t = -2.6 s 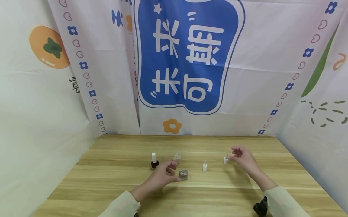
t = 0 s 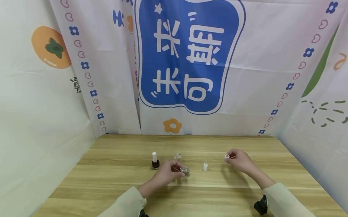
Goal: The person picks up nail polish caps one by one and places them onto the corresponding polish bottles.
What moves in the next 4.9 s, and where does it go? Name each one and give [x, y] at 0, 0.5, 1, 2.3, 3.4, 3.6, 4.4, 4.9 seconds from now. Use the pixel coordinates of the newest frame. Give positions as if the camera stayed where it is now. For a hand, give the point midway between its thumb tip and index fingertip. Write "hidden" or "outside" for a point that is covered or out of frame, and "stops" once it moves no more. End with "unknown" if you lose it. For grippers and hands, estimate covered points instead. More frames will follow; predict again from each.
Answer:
gray glitter nail polish bottle: [185, 172] [187, 173] [186, 175] [189, 179] [191, 182] [192, 182] [193, 183] [194, 184]
white brush cap: [227, 158] [222, 161] [218, 164] [206, 172] [204, 174] [204, 174] [203, 176] [200, 173]
left hand: [179, 172] [182, 173] [180, 175] [183, 178] [186, 181] [186, 181] [187, 183] [188, 184]
right hand: [220, 158] [215, 162] [211, 165] [198, 173] [195, 176] [195, 177] [195, 178] [192, 176]

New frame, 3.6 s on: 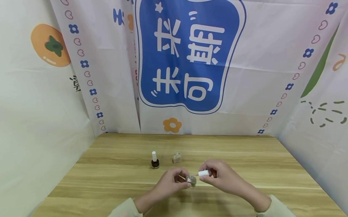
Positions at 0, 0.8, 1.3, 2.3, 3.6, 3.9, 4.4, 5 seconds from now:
white brush cap: [204, 174] [203, 175] [200, 173] [197, 175] stops
right hand: [195, 176] [195, 178] [192, 175] [189, 178] stops

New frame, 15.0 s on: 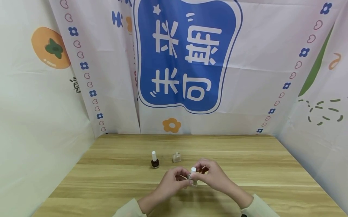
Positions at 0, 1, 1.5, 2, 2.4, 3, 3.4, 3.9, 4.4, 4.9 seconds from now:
gray glitter nail polish bottle: [193, 181] [194, 175] stops
white brush cap: [194, 171] [194, 165] [194, 164] [194, 164] [193, 165] [193, 168] stops
left hand: [187, 178] [188, 172] [189, 169] [188, 170] [187, 172] [187, 174] [187, 174] [187, 174] [186, 171] [180, 162]
right hand: [186, 173] [188, 166] [188, 165] [188, 166] [187, 167] [187, 169] [187, 169] [186, 169] [189, 167] [197, 160]

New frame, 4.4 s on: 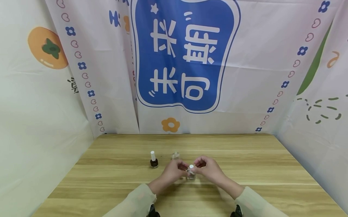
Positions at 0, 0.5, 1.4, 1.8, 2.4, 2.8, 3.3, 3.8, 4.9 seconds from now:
white brush cap: hidden [203, 165] [203, 165] [203, 165] [204, 165] [203, 165] [204, 164] [204, 164] [206, 158]
left hand: [184, 171] [179, 162] [171, 155] [172, 154] [172, 155] [173, 156] [172, 156] [172, 156] [176, 157]
right hand: [188, 166] [196, 159] [203, 157] [202, 161] [199, 163] [198, 166] [198, 165] [198, 165] [200, 159]

